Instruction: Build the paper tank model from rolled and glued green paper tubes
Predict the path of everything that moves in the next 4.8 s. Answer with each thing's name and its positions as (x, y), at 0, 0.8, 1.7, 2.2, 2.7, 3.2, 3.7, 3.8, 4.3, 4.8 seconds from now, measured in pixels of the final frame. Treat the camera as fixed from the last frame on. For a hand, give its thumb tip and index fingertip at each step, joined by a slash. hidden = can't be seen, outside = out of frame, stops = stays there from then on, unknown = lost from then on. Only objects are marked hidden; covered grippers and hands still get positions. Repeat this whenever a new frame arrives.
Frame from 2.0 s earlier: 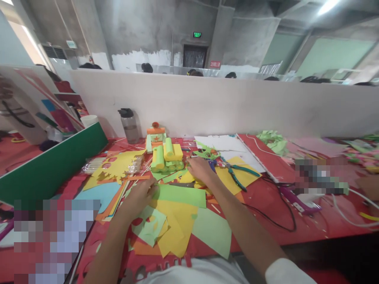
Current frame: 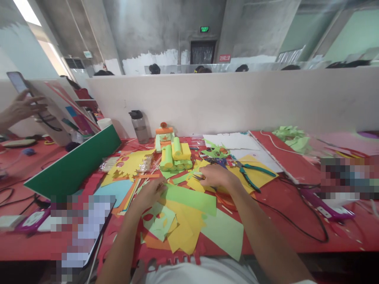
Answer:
bright green paper sheet: (190, 199) (187, 184) (187, 183) (180, 185) (199, 182) (180, 184) (203, 181) (204, 181) (178, 185) (178, 186)
pale green pen: (198, 177) (198, 174) (195, 155) (177, 170) (178, 171) (183, 167) (180, 167) (179, 167) (176, 167) (178, 169)
left hand: (165, 186)/(165, 189) (166, 181)/(163, 182) (171, 181)/(171, 182) (171, 181)/(174, 179) (172, 180)/(172, 189) (166, 175)/(167, 185) (170, 180)/(169, 182) (170, 179)/(169, 183) (156, 178)/(156, 170) (164, 192)/(167, 196)
right hand: (205, 182)/(207, 181) (198, 181)/(196, 177) (194, 149)/(194, 159) (172, 169)/(171, 171) (170, 172)/(173, 183) (181, 161)/(179, 169) (170, 183)/(170, 183) (170, 183)/(170, 183) (180, 175)/(170, 168) (174, 170)/(171, 168)

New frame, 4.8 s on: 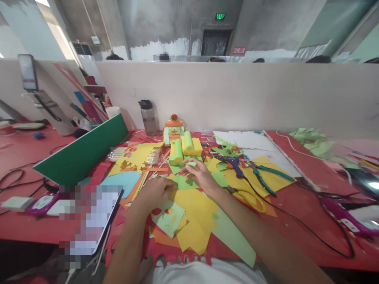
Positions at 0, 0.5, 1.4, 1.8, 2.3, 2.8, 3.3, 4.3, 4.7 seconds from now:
bright green paper sheet: (188, 182) (183, 183) (181, 184) (181, 184) (182, 183) (182, 184) (182, 183) (191, 182) (191, 182)
left hand: (174, 187)/(175, 192) (173, 187)/(175, 192) (170, 188)/(166, 197) (169, 188)/(167, 197) (169, 188)/(170, 196) (169, 189)/(169, 196) (170, 188)/(170, 196) (170, 172)/(171, 173) (175, 174)/(175, 176)
right hand: (185, 166)/(182, 163) (183, 172)/(183, 176) (182, 177)/(182, 181) (184, 177)/(184, 181) (184, 174)/(183, 177) (185, 177)/(185, 180) (183, 174)/(182, 176) (192, 164)/(194, 165) (187, 170)/(188, 169)

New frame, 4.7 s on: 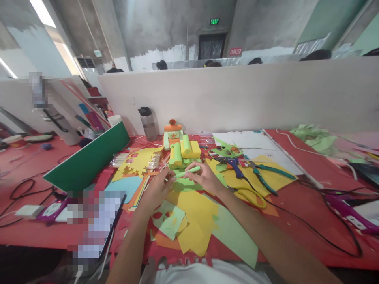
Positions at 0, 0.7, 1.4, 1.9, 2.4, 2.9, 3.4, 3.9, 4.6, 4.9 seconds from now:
bright green paper sheet: (189, 185) (189, 185) (201, 182) (202, 182) (186, 152) (191, 153) (188, 152) (197, 151) (181, 142) (182, 142)
pale green pen: (189, 171) (173, 172) (156, 174) stops
scissors with red and yellow handles: (243, 194) (243, 194) (239, 198) (235, 198) (230, 168) (215, 153) (215, 159) (220, 153) (207, 165) (207, 165)
left hand: (174, 177)/(174, 179) (166, 173)/(169, 174) (175, 181)/(176, 175) (179, 186)/(177, 182) (176, 157)/(175, 152) (207, 162)/(206, 157) (188, 147)/(189, 150) (205, 159)/(201, 171) (189, 147)/(190, 151) (189, 146)/(190, 152)
right hand: (185, 172)/(187, 172) (189, 167)/(188, 163) (228, 188)/(226, 179) (242, 199)/(234, 191) (235, 172)/(228, 162) (207, 157)/(208, 147) (206, 164)/(206, 156) (211, 154)/(213, 149) (201, 165)/(198, 166) (202, 164)/(199, 168)

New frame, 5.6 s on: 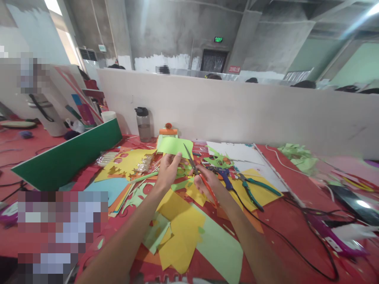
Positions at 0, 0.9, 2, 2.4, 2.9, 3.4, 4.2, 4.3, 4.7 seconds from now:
bright green paper sheet: (175, 147) (177, 148) (177, 148) (177, 148) (177, 150) (175, 153) (174, 156) (174, 156) (171, 160)
left hand: (182, 152)/(183, 156) (184, 152)/(184, 157) (183, 152)/(184, 158) (183, 152)/(183, 158) (186, 156)/(186, 166) (189, 158)/(187, 167) (191, 158)/(185, 170) (191, 158)/(186, 169) (191, 160)/(186, 173)

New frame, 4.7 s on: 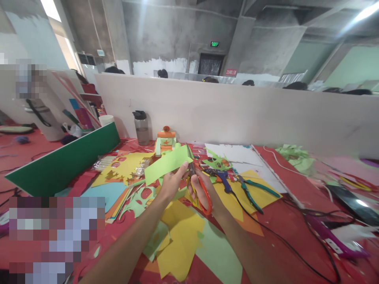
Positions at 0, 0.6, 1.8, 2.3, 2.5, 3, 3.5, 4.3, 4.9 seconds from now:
bright green paper sheet: (169, 163) (170, 162) (179, 136) (186, 148) stops
scissors with red and yellow handles: (194, 174) (193, 173) (202, 166) (202, 172) stops
left hand: (189, 163)/(184, 176) (187, 163)/(182, 176) (176, 139)/(174, 148) (184, 153)/(180, 147) stops
right hand: (191, 175)/(185, 178) (189, 176)/(185, 178) (196, 170)/(196, 173) (197, 176)/(197, 179) stops

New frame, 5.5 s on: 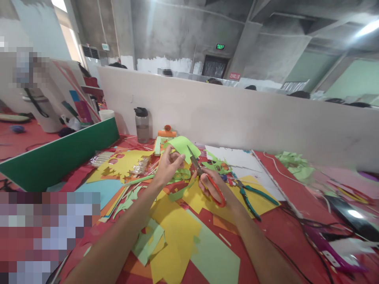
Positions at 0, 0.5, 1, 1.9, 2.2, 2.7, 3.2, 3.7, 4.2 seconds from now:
left hand: (187, 155)/(179, 154) (187, 156)/(188, 166) (187, 156)/(186, 163) (185, 154)/(180, 156) (186, 155)/(183, 155) (187, 156)/(183, 166) (187, 156)/(184, 167) (188, 156)/(184, 168) (188, 157)/(183, 164)
right hand: (201, 172)/(196, 179) (197, 173)/(192, 177) (197, 175)/(192, 177) (195, 178)/(201, 184) (196, 176)/(196, 180) (196, 174)/(192, 176) (197, 172)/(192, 177) stops

